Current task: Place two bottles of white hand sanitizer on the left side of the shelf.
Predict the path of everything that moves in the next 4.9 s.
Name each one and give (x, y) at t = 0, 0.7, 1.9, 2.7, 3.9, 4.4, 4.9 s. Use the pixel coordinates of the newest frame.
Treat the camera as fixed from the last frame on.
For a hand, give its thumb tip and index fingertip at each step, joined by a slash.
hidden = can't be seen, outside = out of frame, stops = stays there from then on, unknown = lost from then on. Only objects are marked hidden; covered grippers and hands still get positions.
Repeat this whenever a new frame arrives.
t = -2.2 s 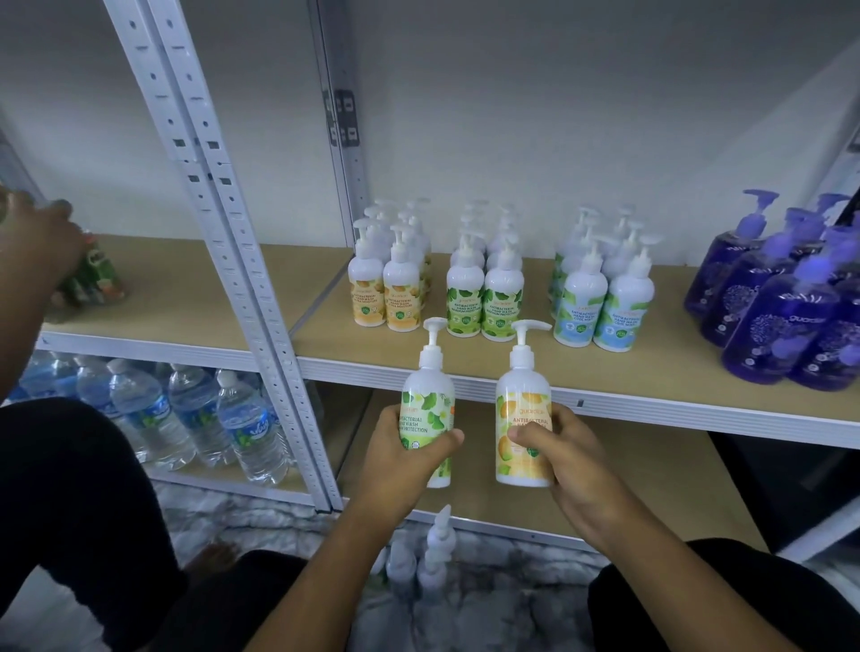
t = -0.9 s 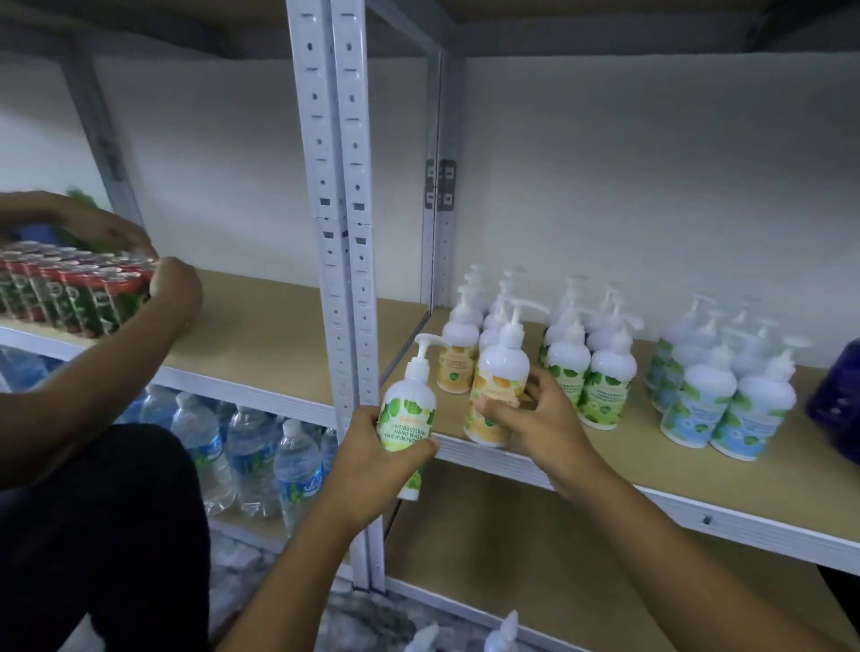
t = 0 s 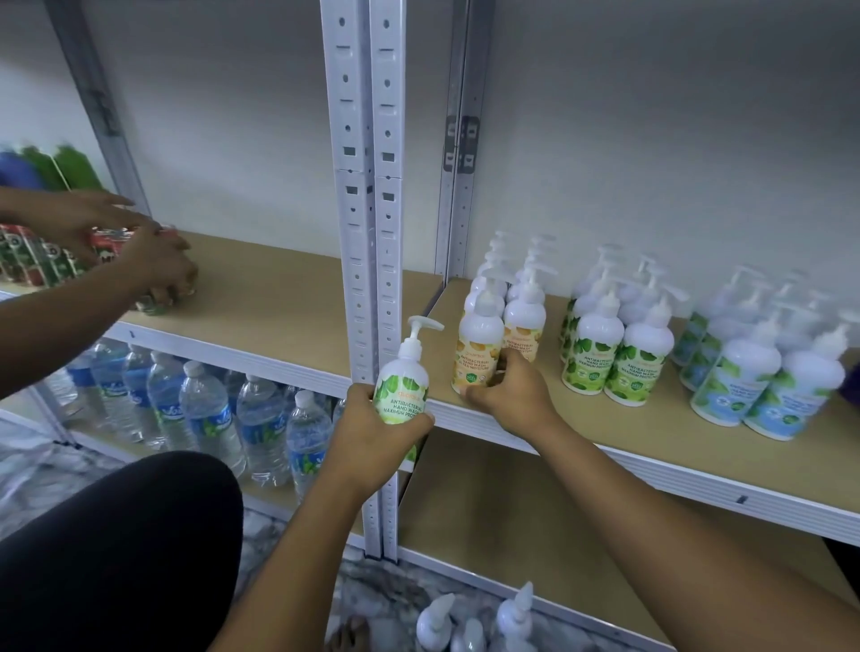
white pump bottle with orange label: (478, 345) (473, 341) (459, 341) stops
white pump bottle with green label: (400, 398) (408, 395) (594, 388) (593, 373) stops
left hand: (431, 414)/(391, 393) (439, 415)/(396, 392) (626, 413)/(590, 373) (617, 411)/(571, 383) (494, 553)/(458, 541) outside/(407, 622) (449, 647)/(432, 603)
right hand: (459, 388)/(481, 362) (456, 383)/(476, 356) (667, 440)/(674, 424) (667, 439)/(673, 421) (569, 602)/(572, 619) outside outside

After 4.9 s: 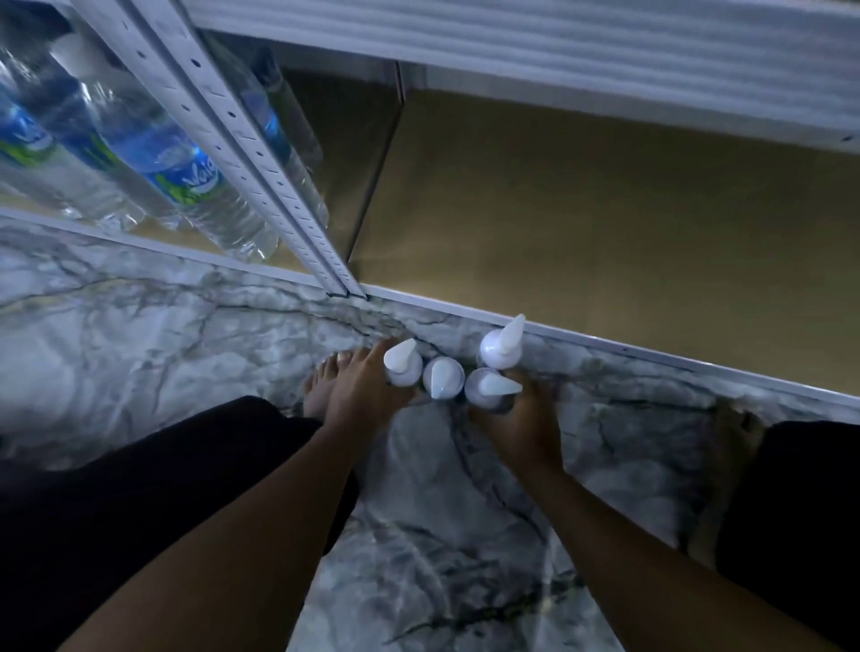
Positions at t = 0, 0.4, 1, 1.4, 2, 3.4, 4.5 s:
white pump bottle with green label: (402, 366) (378, 383) hidden hidden hidden hidden hidden
white pump bottle with blue label: (488, 391) (551, 430) hidden hidden hidden outside outside
left hand: (419, 382)/(400, 341) (404, 404)/(383, 364) unknown
right hand: (469, 401)/(489, 381) (528, 441)/(559, 411) unknown

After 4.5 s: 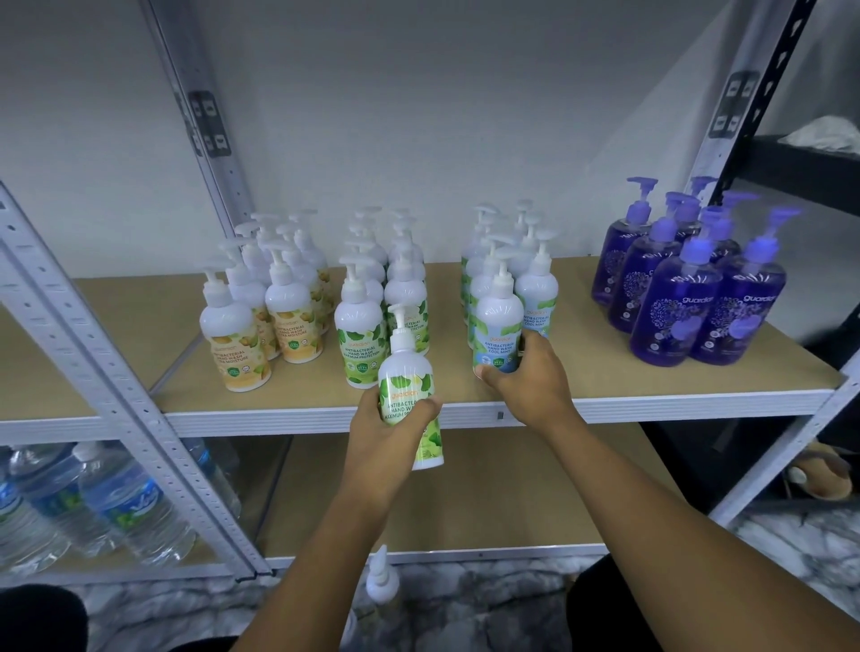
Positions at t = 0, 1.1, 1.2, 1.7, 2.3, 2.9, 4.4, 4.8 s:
white pump bottle with green label: (408, 403) (419, 356) (418, 355) (404, 348) (408, 338) stops
white pump bottle with blue label: hidden hidden hidden hidden hidden hidden (344, 651) (361, 566)
white pump bottle with orange label: (382, 582) (382, 582) (382, 582) (382, 582) (382, 582) (382, 582) (389, 586) (418, 547)
left hand: (434, 396)/(418, 388) (449, 366)/(400, 343) (451, 374)/(397, 355) (422, 383)/(381, 383) (423, 372)/(391, 379) (392, 393)/(368, 391) (355, 637)/outside (370, 583)/(345, 579)
right hand: (477, 365)/(499, 344) (501, 382)/(530, 370) (501, 383)/(527, 370) (499, 383)/(524, 370) (499, 382)/(523, 367) (496, 390)/(506, 398) (377, 609)/(393, 576) (413, 565)/(421, 526)

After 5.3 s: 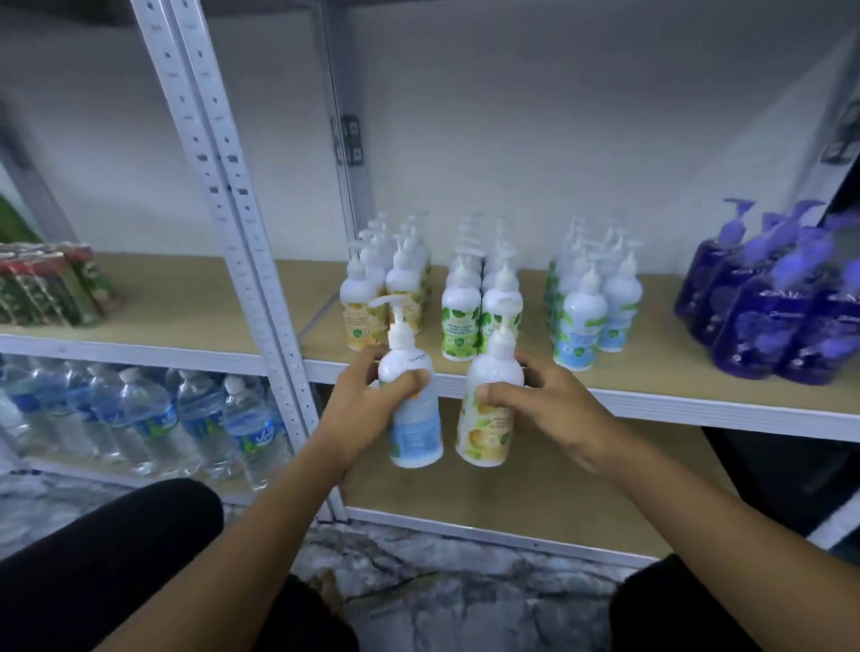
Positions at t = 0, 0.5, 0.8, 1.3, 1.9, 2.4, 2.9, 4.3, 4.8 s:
white pump bottle with blue label: (411, 405) (433, 427) (438, 428) (422, 423) (350, 363) (307, 357) (315, 358) (503, 372) (636, 332)
white pump bottle with orange label: (489, 407) (520, 412) (523, 414) (520, 414) (418, 351) (386, 323) (392, 320) stops
left hand: (426, 374)/(413, 361) (439, 376)/(446, 391) (466, 428)/(440, 405) (456, 416)/(416, 400) (380, 361)/(355, 364) (337, 348)/(309, 351) (345, 349)/(317, 354) (534, 384)/(508, 366) (669, 352)/(628, 330)
right hand: (479, 395)/(484, 365) (522, 371)/(501, 383) (508, 400)/(516, 395) (499, 424)/(522, 390) (398, 361)/(426, 333) (366, 330)/(398, 308) (377, 353)/(400, 329) (602, 363)/(600, 365) (654, 373)/(658, 363)

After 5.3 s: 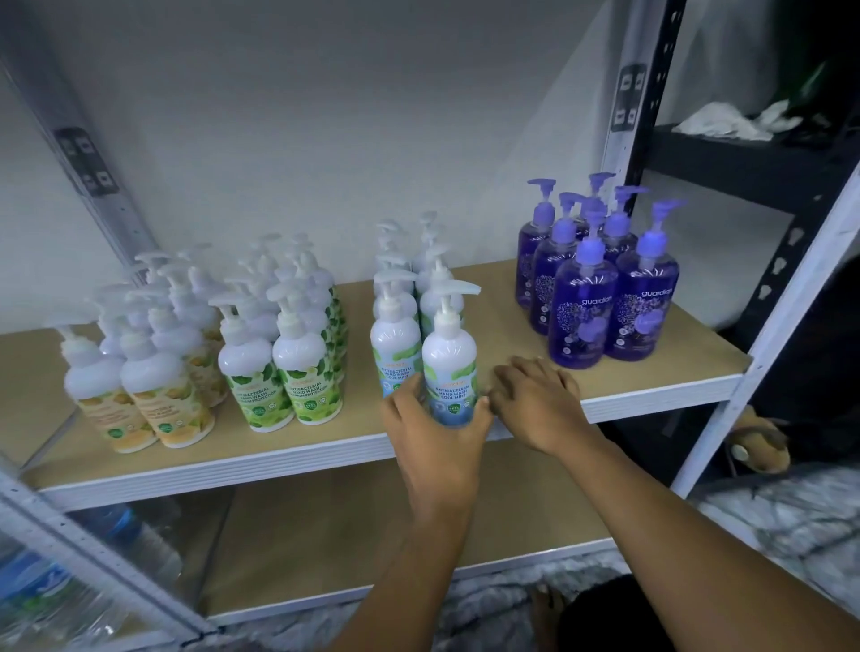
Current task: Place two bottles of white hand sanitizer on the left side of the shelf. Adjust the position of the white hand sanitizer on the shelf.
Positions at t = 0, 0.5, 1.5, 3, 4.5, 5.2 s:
white pump bottle with blue label: (450, 374) (447, 358) (446, 344) (446, 344) hidden hidden
left hand: (488, 401)/(427, 377) (470, 388)/(427, 389) (457, 398)/(412, 402) outside (149, 253)/(156, 247) (145, 247)/(149, 244)
right hand: (490, 383)/(494, 368) (486, 384)/(493, 367) (488, 384)/(493, 366) (95, 295)/(104, 306) (184, 240)/(200, 248) (184, 227)/(217, 246)

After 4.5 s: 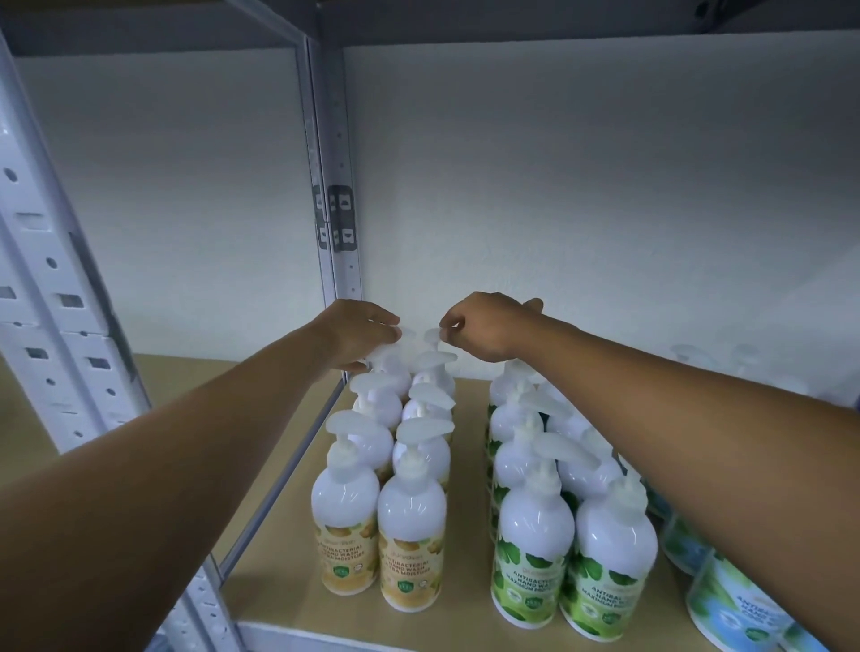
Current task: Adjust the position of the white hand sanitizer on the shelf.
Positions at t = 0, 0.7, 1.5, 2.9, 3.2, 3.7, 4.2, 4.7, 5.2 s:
white pump bottle with orange label: (347, 524) (347, 524) (347, 524) (347, 524) (347, 524) (347, 524) (343, 533) (337, 538) (337, 560)
white pump bottle with orange label: (411, 539) (411, 539) (411, 539) (411, 539) (411, 539) (411, 539) (411, 545) (410, 550) (413, 572)
left hand: (399, 331)/(401, 322) (398, 324)/(394, 318) (383, 351)/(384, 344) (373, 385)/(369, 368) (360, 383)/(374, 367) (356, 389)/(375, 370) (328, 422)/(350, 400) (338, 434)/(349, 406) (362, 417)/(346, 385)
right hand: (438, 323)/(441, 331) (445, 309)/(473, 337) (431, 343)/(453, 359) (422, 392)/(428, 379) (432, 393)/(430, 382) (439, 388)/(430, 378) (419, 414)/(430, 416) (418, 418)/(440, 426) (544, 435)/(540, 406)

